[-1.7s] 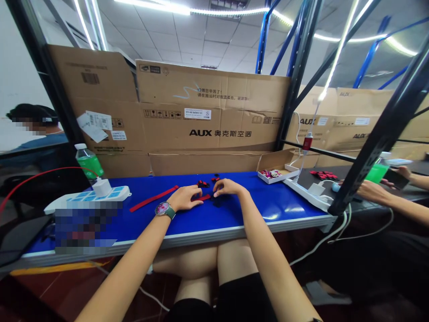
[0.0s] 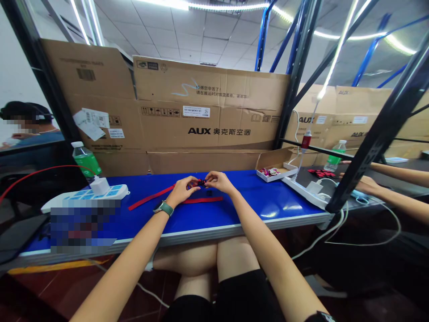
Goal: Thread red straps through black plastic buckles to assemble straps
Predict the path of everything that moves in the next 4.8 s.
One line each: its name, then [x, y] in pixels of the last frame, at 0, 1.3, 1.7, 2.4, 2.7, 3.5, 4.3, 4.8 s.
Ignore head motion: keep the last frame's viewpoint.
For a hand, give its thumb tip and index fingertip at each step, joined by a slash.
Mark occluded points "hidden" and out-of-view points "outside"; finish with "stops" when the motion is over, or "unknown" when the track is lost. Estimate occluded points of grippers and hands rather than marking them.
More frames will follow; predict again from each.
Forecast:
red strap: [203, 199] [195, 185] [196, 184] [209, 199] [206, 201] [189, 200] [184, 202] [194, 202]
left hand: [200, 188]/[199, 182] [192, 182]/[193, 183] [195, 185]/[196, 187] [197, 188]/[200, 188] [197, 186]/[200, 188] [193, 184]/[196, 183] stops
right hand: [205, 185]/[207, 181] [198, 183]/[198, 184] [199, 184]/[199, 185] [199, 182]/[201, 189] [203, 180]/[201, 180] [202, 184]/[197, 186] [199, 184]/[193, 180] [197, 181]/[197, 177]

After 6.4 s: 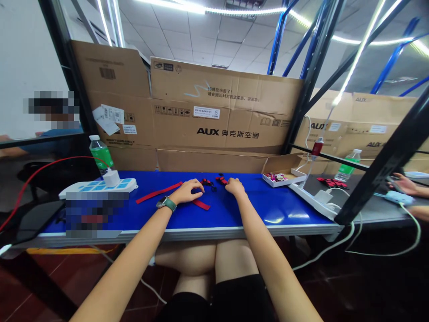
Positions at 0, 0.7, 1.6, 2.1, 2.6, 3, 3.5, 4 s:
red strap: [200, 202] [200, 190] [201, 184] [202, 185] [212, 184] [211, 187] [202, 184] [200, 182]
small black plastic buckle: hidden [213, 176] [206, 182] [207, 182] hidden hidden hidden hidden
left hand: [202, 195]/[203, 193] [204, 195]/[205, 193] [203, 187]/[204, 183] [204, 188]/[205, 186] [202, 197]/[205, 186] [200, 187]/[204, 185] [198, 181]/[200, 180] [200, 179]/[200, 180]
right hand: [228, 186]/[229, 184] [215, 178]/[215, 175] [205, 186]/[207, 187] [207, 186]/[210, 185] [221, 176]/[223, 178] [212, 178]/[217, 178] [206, 181]/[205, 180] [205, 181]/[206, 184]

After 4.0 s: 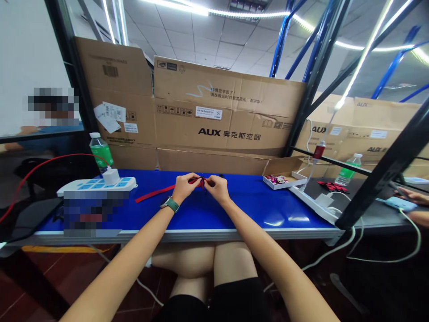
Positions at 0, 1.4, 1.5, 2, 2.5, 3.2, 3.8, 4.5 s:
right hand: [205, 181]/[206, 185] [205, 183]/[204, 185] [206, 182]/[205, 185] [207, 179]/[204, 181] [208, 177]/[207, 177] [207, 178]/[205, 176] [204, 181]/[203, 180] [204, 181]/[203, 181]

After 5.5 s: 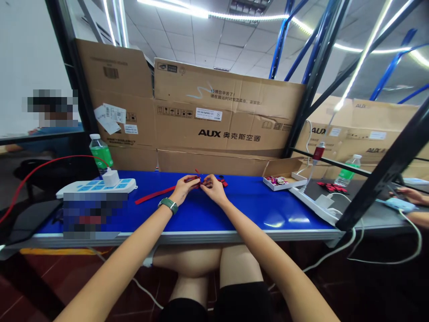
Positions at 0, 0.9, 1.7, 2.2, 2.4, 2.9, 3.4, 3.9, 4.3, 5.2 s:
red strap: [197, 181] [199, 181] [200, 192] [199, 190] [200, 190] [202, 186] stops
left hand: [200, 180]/[198, 177] [200, 180]/[199, 180] [201, 186]/[202, 188] [198, 181]/[202, 184] [200, 180]/[201, 181] [205, 184]/[202, 184] [205, 184]/[202, 182] [206, 186]/[203, 184] [203, 180]/[201, 178] [205, 185]/[203, 183]
right hand: [202, 186]/[205, 181] [203, 187]/[203, 189] [204, 184]/[205, 182] [203, 183]/[205, 182] [204, 183]/[207, 181] [204, 183]/[202, 181] [205, 181]/[209, 180] [205, 181]/[207, 178] [205, 181]/[203, 181] [205, 183]/[204, 184]

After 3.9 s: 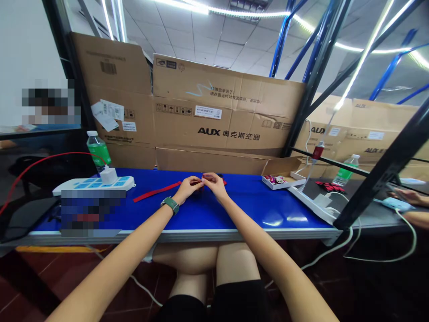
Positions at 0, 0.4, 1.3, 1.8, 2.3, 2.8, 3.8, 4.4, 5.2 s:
red strap: [156, 191] [156, 191] [156, 191] [156, 191] [156, 191] [156, 191] [156, 191] [152, 193] [199, 201]
left hand: [205, 184]/[202, 183] [202, 178]/[200, 176] [204, 184]/[202, 181] [201, 177]/[204, 182] [201, 186]/[203, 186] [199, 183]/[200, 183] [192, 188]/[194, 186] [181, 187]/[179, 186] [204, 198]/[204, 199]
right hand: [204, 179]/[206, 176] [204, 179]/[202, 180] [204, 181]/[203, 183] [206, 179]/[210, 179] [204, 182]/[206, 184] [207, 180]/[208, 179] [226, 180]/[221, 176] [227, 182]/[225, 176] [225, 179]/[224, 174]

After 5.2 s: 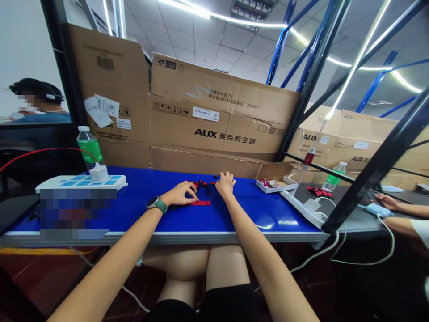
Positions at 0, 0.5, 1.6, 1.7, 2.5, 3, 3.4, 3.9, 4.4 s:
red strap: [192, 203] [195, 201] [193, 198] [192, 194] [222, 202] [223, 202] [222, 197] [193, 192] [192, 198]
black buckle with red webbing: [202, 184] [202, 184] [194, 185] [194, 184] [199, 184] stops
left hand: [198, 200]/[198, 200] [195, 192]/[196, 193] [187, 180]/[189, 179] [186, 181]/[188, 179] [193, 186]/[193, 186] [192, 187]/[195, 187] [194, 187]/[198, 188] [193, 184]/[197, 184] [193, 183]/[196, 184]
right hand: [220, 181]/[219, 176] [217, 179]/[215, 180] [193, 194]/[193, 191] [193, 197]/[194, 195] [198, 187]/[198, 192] [195, 187]/[199, 185] [199, 182]/[196, 189] [202, 183]/[197, 183] [201, 186]/[197, 190]

